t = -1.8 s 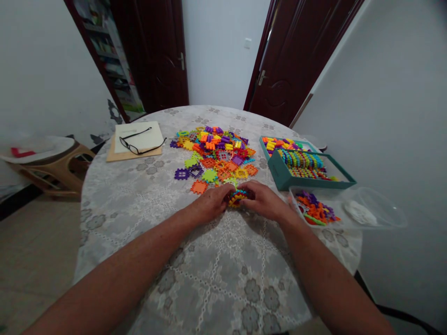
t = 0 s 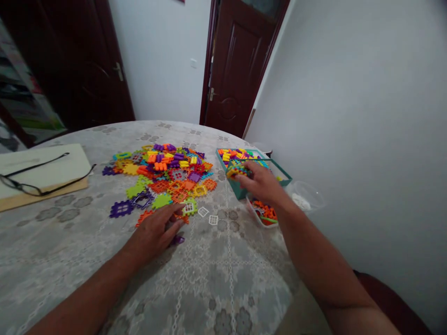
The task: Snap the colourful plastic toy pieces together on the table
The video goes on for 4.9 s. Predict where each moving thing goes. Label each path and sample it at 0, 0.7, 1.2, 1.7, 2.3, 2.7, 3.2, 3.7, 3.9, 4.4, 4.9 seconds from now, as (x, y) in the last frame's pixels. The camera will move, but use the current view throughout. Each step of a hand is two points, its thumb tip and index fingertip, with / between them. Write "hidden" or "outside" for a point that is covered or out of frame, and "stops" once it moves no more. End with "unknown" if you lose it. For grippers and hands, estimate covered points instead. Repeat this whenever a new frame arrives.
stack of multicoloured toy tiles: (238, 173) (268, 164) hidden hidden hidden hidden hidden hidden hidden hidden hidden
lime green window tile: (189, 207) (189, 207) (189, 207) (189, 207) (189, 207) (189, 207) (200, 213) (201, 211) (191, 223) (188, 236) (192, 232)
solid lime green square tile: (161, 201) (161, 201) (161, 201) (161, 201) (161, 201) (161, 201) (161, 201) (161, 201) (169, 207) (188, 222) (188, 216)
left hand: (183, 221)/(185, 209) (184, 224)/(186, 219) (180, 222)/(182, 217) (130, 202)/(135, 189) (150, 212)/(151, 201) (161, 213)/(164, 199) (157, 207)/(158, 205) (174, 216)/(179, 213) (182, 222)/(189, 217) (181, 224)/(188, 218) (185, 225)/(186, 217)
right hand: (237, 176)/(238, 173) (270, 166)/(273, 163) (269, 168)/(271, 164) (251, 176)/(245, 174) (178, 257)/(171, 244) (193, 233)/(188, 228) (206, 215)/(201, 205) (212, 208)/(210, 202) (205, 220)/(201, 214) (198, 234)/(194, 230) (198, 233)/(192, 227)

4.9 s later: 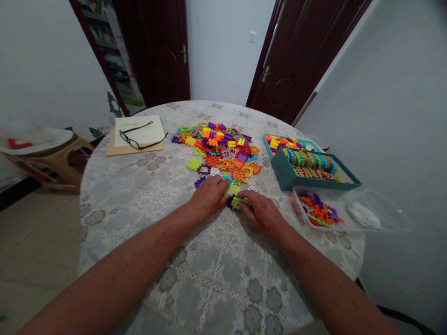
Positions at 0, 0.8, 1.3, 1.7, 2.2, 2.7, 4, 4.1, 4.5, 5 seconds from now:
lime green window tile: (239, 202) (237, 201) (239, 208) (235, 212) (233, 209) (241, 204) (238, 202) (239, 202) (236, 201) (235, 201)
solid orange square tile: hidden hidden (216, 199) (220, 197) (222, 195) (229, 198) (237, 198) stops
left hand: (228, 196)/(230, 189) (227, 199)/(232, 200) (215, 210)/(219, 197) (218, 200)/(218, 199) (217, 201)/(217, 203) (222, 199)/(222, 202) (228, 211)/(236, 204) (229, 210)/(235, 203) (230, 208)/(237, 199) (230, 207)/(241, 195)
right hand: (241, 205)/(236, 199) (242, 205)/(237, 199) (242, 212)/(237, 206) (240, 217)/(233, 210) (237, 214)/(234, 210) (245, 207)/(241, 204) (242, 206)/(238, 194) (241, 206)/(237, 192) stops

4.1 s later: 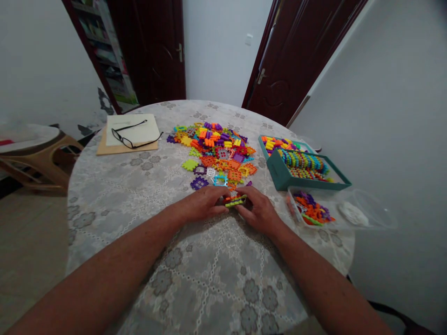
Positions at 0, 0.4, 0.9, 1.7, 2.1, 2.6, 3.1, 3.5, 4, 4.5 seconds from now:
lime green window tile: (235, 202) (232, 201) (231, 202) (239, 194) (298, 160) hidden hidden hidden hidden hidden
dark purple window tile: (199, 184) (199, 184) (199, 184) (199, 184) (199, 184) (199, 184) (199, 184) (202, 183) (230, 193) (236, 196)
left hand: (225, 211)/(231, 203) (227, 208)/(234, 200) (226, 207)/(238, 196) (227, 203)/(235, 185) (227, 200)/(234, 188) (215, 179)/(217, 172) (190, 174)/(194, 165) (203, 191)/(206, 176) (227, 201)/(236, 188) (221, 189)/(222, 178)
right hand: (237, 206)/(233, 193) (234, 207)/(230, 193) (236, 208)/(230, 194) (245, 198)/(242, 190) (298, 162)/(300, 161) (287, 164)/(287, 169) (290, 170)/(287, 168) (242, 198)/(236, 192) (236, 198)/(231, 188) (241, 194)/(235, 192)

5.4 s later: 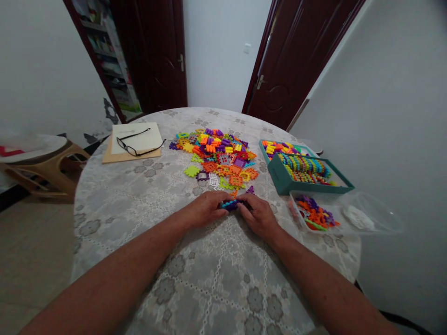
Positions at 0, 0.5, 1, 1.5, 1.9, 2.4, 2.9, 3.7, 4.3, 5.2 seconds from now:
dark purple window tile: (229, 206) (228, 204) (226, 202) (224, 200) (225, 200) (226, 202) (226, 202) (226, 201) (225, 195) (299, 171)
left hand: (226, 214)/(236, 205) (223, 207)/(231, 201) (220, 203)/(227, 201) (221, 202)/(228, 191) (222, 201)/(229, 188) (222, 202)/(230, 191) (223, 203)/(230, 192) (223, 202)/(229, 186) (221, 198)/(228, 185) (222, 200)/(227, 189)
right hand: (239, 206)/(234, 201) (244, 198)/(237, 191) (243, 187)/(240, 186) (236, 195)/(235, 197) (239, 190)/(233, 190) (248, 185)/(245, 181) (248, 186)/(247, 186) (237, 193)/(235, 193) (226, 201)/(223, 194) (297, 169)/(301, 169)

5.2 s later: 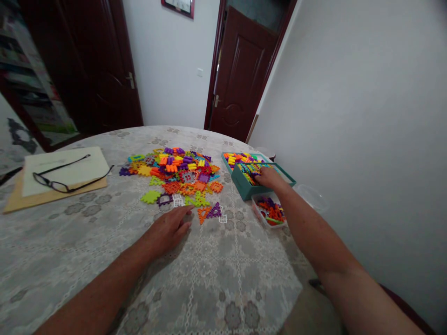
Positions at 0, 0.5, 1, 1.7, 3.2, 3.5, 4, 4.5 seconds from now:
purple triangle tile: (215, 210) (215, 210) (215, 210) (215, 210) (198, 223) stops
orange triangle tile: (203, 214) (203, 214) (203, 214) (203, 214) hidden (209, 207) (210, 205) (203, 207)
left hand: (189, 223)/(193, 208) (189, 225)/(196, 215) (189, 226)/(196, 218) (189, 227)/(196, 220) (196, 233)/(197, 225) (194, 229)/(195, 229) (195, 229)/(200, 229) (195, 227)/(199, 226)
right hand: (255, 177)/(258, 176) (253, 179)/(255, 178) (251, 177)/(252, 175) (257, 175)/(254, 171) (198, 222)/(202, 225) (206, 212)/(208, 213) (211, 211)/(212, 203) (211, 213)/(209, 213)

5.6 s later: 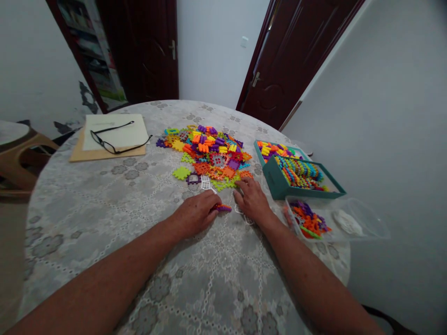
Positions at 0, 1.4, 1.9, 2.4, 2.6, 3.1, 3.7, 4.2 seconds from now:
purple triangle tile: (223, 209) (222, 208) (225, 213) (225, 211) (221, 207) (222, 202) (309, 207) (302, 208)
orange triangle tile: (223, 207) (221, 204) (224, 210) (225, 207) (221, 204) (222, 199) (305, 204) hidden
left hand: (216, 212)/(219, 211) (219, 210)/(220, 207) (219, 214)/(219, 212) (217, 211)/(224, 198) (217, 211)/(223, 198) (221, 206)/(224, 195) (212, 195)/(213, 189) (206, 191)/(208, 186)
right hand: (236, 192)/(235, 185) (226, 205)/(219, 199) (236, 191)/(234, 185) (234, 200)/(232, 202) (227, 204)/(226, 205) (227, 210)/(222, 197) (310, 206)/(306, 197) (320, 201)/(312, 195)

